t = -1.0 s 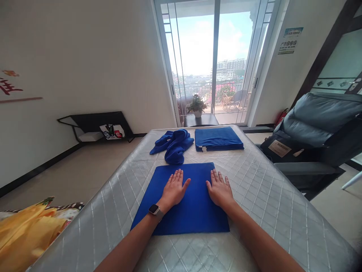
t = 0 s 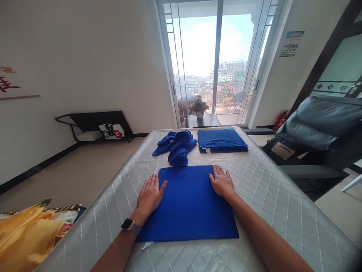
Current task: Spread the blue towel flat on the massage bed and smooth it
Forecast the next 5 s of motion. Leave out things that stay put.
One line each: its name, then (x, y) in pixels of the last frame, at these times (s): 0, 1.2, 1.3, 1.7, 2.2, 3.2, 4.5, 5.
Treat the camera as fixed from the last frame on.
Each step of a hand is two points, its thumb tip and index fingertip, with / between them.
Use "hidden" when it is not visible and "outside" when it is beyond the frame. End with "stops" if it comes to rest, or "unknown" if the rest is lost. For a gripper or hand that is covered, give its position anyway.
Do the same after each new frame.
folded blue towel: (188, 203) (188, 203) (188, 203) (188, 203) (189, 200) (190, 199) (246, 231) (227, 109)
left hand: (168, 183)/(158, 175) (167, 176)/(161, 169) (168, 176)/(162, 169) (160, 173)/(155, 166) (169, 234)/(169, 226) (148, 238)/(156, 225) (161, 197)/(174, 187) (201, 96)/(200, 95)
right hand: (210, 174)/(215, 165) (212, 174)/(215, 166) (212, 175)/(215, 166) (216, 188)/(211, 183) (232, 237)/(225, 237) (237, 227)/(230, 226) (342, 202)/(327, 187) (265, 92)/(264, 91)

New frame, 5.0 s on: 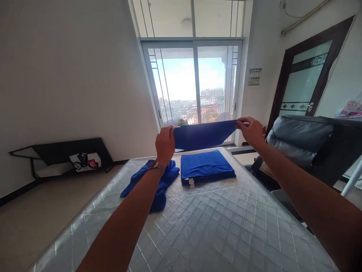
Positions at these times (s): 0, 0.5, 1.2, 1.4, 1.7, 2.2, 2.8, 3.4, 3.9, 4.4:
folded blue towel: (205, 135) (206, 161) stops
blue towel with white tag: (137, 180) (137, 180) (137, 180) (137, 180) (140, 178) (144, 177) (140, 179) (141, 179) (143, 174) (147, 173)
crumpled blue towel: (164, 181) (164, 181) (164, 181) (164, 181) (161, 180) (159, 175) (161, 172) (161, 174) stops
left hand: (172, 126)/(173, 124) (186, 177)/(187, 177) (185, 180)/(187, 179) (180, 174)/(180, 176) (158, 175)/(155, 174) (147, 166)/(145, 166) (154, 184)/(154, 181) (152, 172)/(150, 171) (158, 181)/(156, 181) (154, 172)/(155, 173)
right hand: (237, 118)/(236, 117) (231, 170)/(229, 169) (226, 174)/(223, 169) stops

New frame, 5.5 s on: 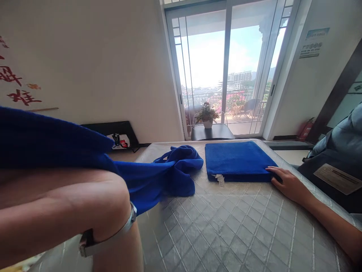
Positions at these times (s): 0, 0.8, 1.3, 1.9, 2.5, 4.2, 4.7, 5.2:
crumpled blue towel: (184, 166) (184, 166) (176, 153) (172, 158) stops
right hand: (272, 177)/(265, 169) (199, 199)/(190, 183) (174, 161)/(173, 154) unknown

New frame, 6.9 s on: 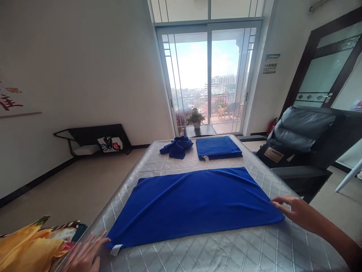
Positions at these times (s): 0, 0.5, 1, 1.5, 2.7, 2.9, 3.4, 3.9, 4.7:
right hand: (272, 204)/(268, 204) (237, 173)/(235, 169) (238, 174)/(237, 168) (194, 180)/(194, 174) (238, 174)/(240, 168) (238, 174)/(240, 168) (201, 176)/(201, 170) (205, 177)/(206, 170) (237, 174)/(239, 167)

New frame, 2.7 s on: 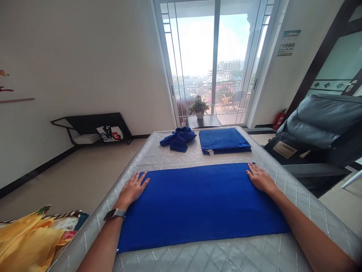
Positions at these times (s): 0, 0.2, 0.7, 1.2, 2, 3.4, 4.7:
right hand: (247, 171)/(249, 164) (248, 171)/(249, 164) (207, 174)/(205, 166) (211, 174)/(211, 166) (246, 171)/(248, 164) (201, 176)/(201, 167) (246, 169)/(246, 161)

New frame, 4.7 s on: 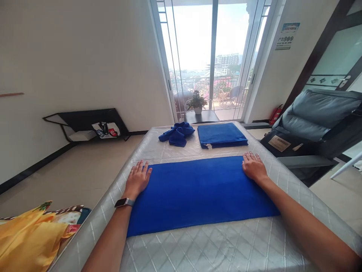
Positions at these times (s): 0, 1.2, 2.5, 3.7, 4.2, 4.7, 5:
left hand: (151, 170)/(148, 162) (140, 210)/(137, 196) (170, 199)/(164, 185) (139, 199)/(129, 190) (203, 183)/(197, 172) (168, 183)/(161, 174) (140, 190)/(133, 182)
right hand: (242, 162)/(242, 155) (258, 188)/(258, 176) (228, 192)/(226, 179) (253, 183)/(254, 173) (199, 181)/(200, 171) (227, 175)/(228, 166) (254, 174)/(255, 165)

